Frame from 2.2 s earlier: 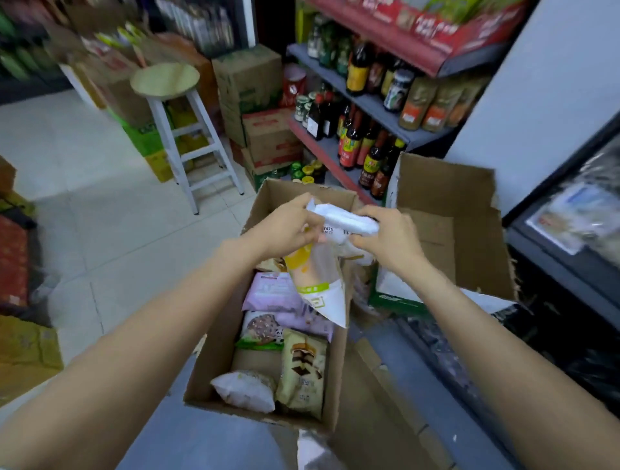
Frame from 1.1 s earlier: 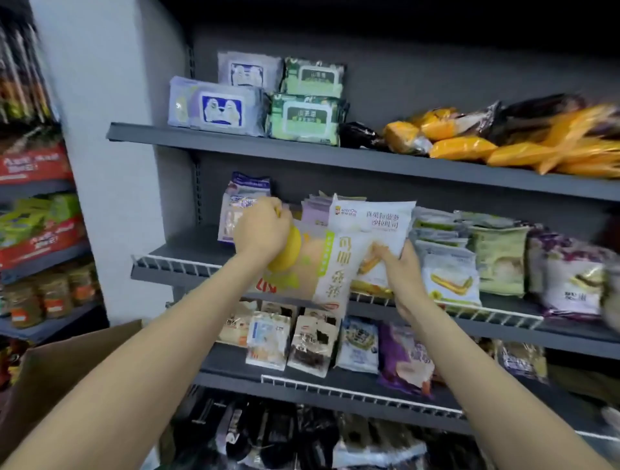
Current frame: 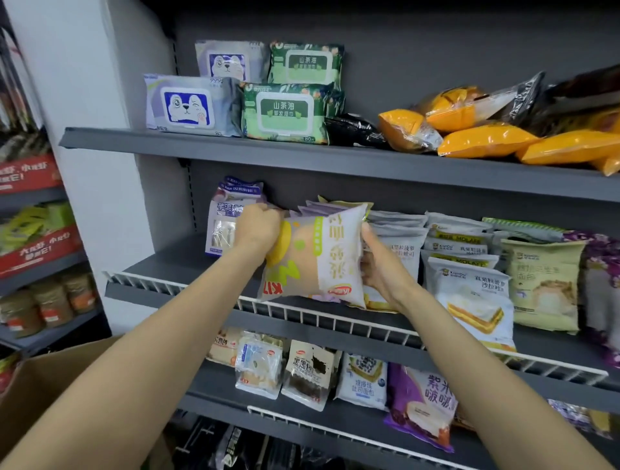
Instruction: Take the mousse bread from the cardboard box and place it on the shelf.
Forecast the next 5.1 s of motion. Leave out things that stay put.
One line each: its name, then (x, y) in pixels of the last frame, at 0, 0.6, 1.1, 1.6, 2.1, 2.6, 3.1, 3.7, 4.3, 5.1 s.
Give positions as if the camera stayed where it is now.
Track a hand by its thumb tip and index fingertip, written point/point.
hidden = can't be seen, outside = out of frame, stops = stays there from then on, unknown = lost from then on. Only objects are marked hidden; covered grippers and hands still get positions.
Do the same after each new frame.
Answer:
white and yellow pineapple bread pack: (315, 257) (226, 226) (239, 205) (259, 231) (254, 232) (264, 242) stops
left hand: (273, 214)/(280, 220) (247, 228)/(242, 213) (218, 197)/(210, 199) (233, 232)/(241, 191) (225, 231)/(237, 195) (222, 229)/(236, 193) (204, 226)/(210, 219) outside outside outside
right hand: (355, 226)/(339, 235) (234, 230)/(243, 210) (245, 211)/(263, 188) (274, 227)/(272, 219) (256, 227)/(264, 206) (261, 246)/(266, 221) (217, 232)/(220, 221) outside outside outside

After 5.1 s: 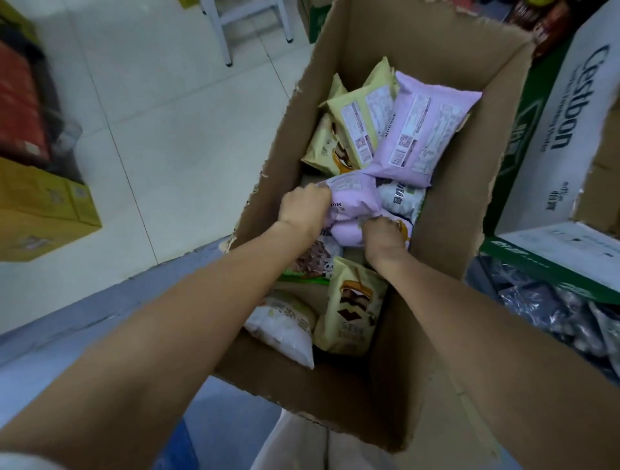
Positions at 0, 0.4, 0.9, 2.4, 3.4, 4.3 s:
purple mousse bread pack: (351, 196) (340, 182) hidden hidden hidden hidden
purple mousse bread pack: (363, 231) (380, 208) hidden hidden hidden hidden
left hand: (322, 206)/(317, 191) (334, 186)/(307, 198) unknown

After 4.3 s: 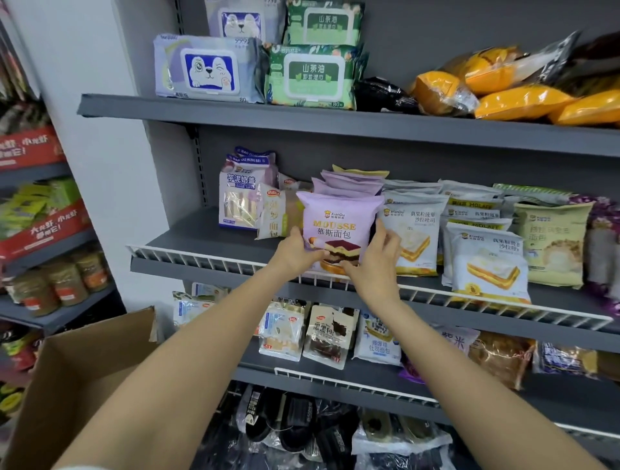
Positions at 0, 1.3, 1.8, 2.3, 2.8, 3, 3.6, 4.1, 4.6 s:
purple mousse bread pack: outside outside outside outside outside outside (202, 185) (145, 173) (145, 173)
yellow mousse bread pack: outside outside outside outside outside outside (155, 187) (169, 198) (207, 194)
left hand: (325, 252)/(308, 237) outside outside outside outside outside (153, 161)/(146, 158) (170, 156)/(163, 158) (183, 170)/(182, 171)
right hand: (340, 263)/(376, 220) outside outside outside outside (55, 226)/(102, 219) (227, 181)/(248, 171) (170, 172)/(198, 159) (217, 199)/(214, 182)

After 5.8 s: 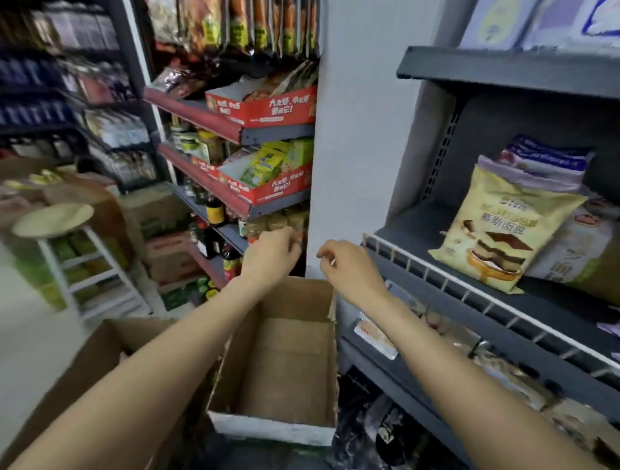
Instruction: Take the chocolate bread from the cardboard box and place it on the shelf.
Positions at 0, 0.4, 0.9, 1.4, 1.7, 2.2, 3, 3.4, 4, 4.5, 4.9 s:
white and green chocolate bread pack: outside outside outside outside outside (80, 405) (309, 409) outside hidden hidden hidden
white and green chocolate bread pack: (148, 419) (148, 419) (148, 419) (156, 418) (145, 403) (128, 344) (381, 413) (609, 429) hidden hidden hidden
left hand: (295, 242)/(294, 245) (114, 349)/(104, 358) (86, 449)/(80, 453) outside (101, 461)/(77, 462) (80, 395)/(67, 399) (341, 411)/(350, 388) (589, 383)/(598, 365) unknown
right hand: (324, 254)/(316, 253) (147, 362)/(149, 368) (133, 431)/(164, 407) (146, 432)/(169, 437) (127, 411)/(156, 409) (126, 347)/(147, 340) (406, 362)/(418, 318) outside unknown

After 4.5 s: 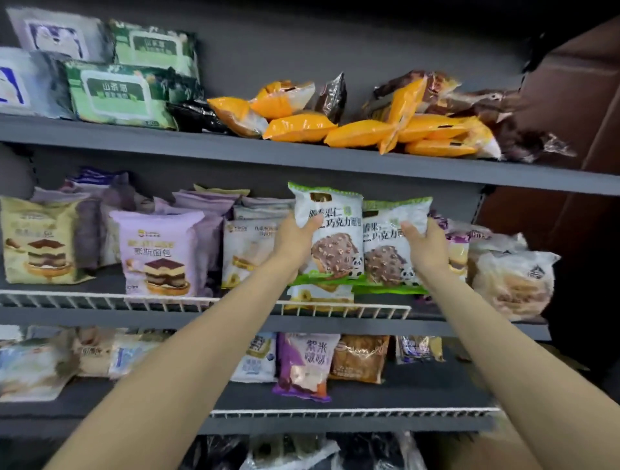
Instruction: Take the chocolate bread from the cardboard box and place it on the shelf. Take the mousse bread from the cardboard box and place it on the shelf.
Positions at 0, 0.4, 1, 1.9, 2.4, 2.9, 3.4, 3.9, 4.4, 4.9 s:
white and green chocolate bread pack: (392, 245) (391, 255) (394, 286) (394, 286) hidden hidden hidden hidden hidden hidden
white and green chocolate bread pack: (327, 235) (340, 244) (393, 241) (398, 269) hidden hidden hidden hidden hidden hidden
left hand: (320, 209)/(304, 209) (329, 221)/(297, 221) (376, 223)/(353, 219) (285, 264)/(283, 263) outside unknown
right hand: (406, 218)/(423, 214) (385, 256)/(394, 226) (407, 228)/(423, 213) (323, 278)/(313, 270) outside unknown

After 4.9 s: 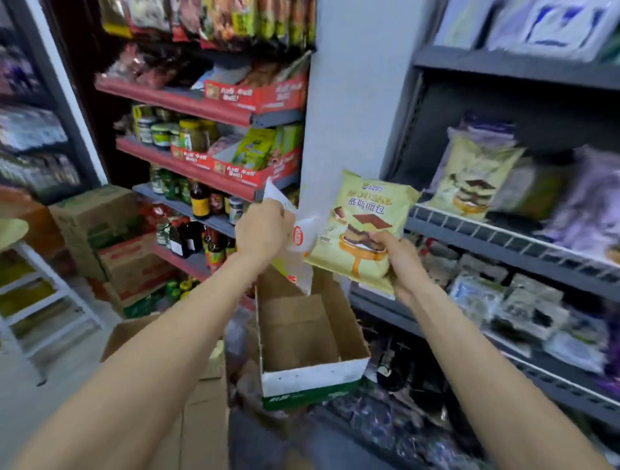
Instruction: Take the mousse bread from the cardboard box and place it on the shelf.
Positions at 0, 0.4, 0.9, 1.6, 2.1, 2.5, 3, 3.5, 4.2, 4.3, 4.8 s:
yellow mousse bread pack: (363, 231) (463, 163) (420, 142) (420, 136) (421, 145) stops
white and yellow pineapple bread pack: (294, 242) (412, 167) (389, 151) (390, 144) (396, 140) (401, 136) (484, 143) (557, 151) (543, 189) (538, 189) (537, 194)
left hand: (282, 212)/(273, 228) (386, 146)/(383, 161) (379, 124)/(376, 132) (379, 122)/(376, 126) (386, 120)/(382, 125) (396, 111)/(389, 123) (477, 109)/(463, 117) (492, 151)/(495, 130) (479, 184)/(488, 148) (482, 181)/(487, 147) (482, 173)/(485, 144)
right hand: (367, 237)/(364, 235) (472, 148)/(464, 153) (427, 130)/(438, 103) (431, 121)/(435, 119) (438, 130)/(438, 117) (401, 133)/(405, 113) (498, 144)/(503, 134) (547, 144)/(570, 132) (529, 195)/(522, 177) (520, 189)/(525, 165) (511, 172)/(521, 161)

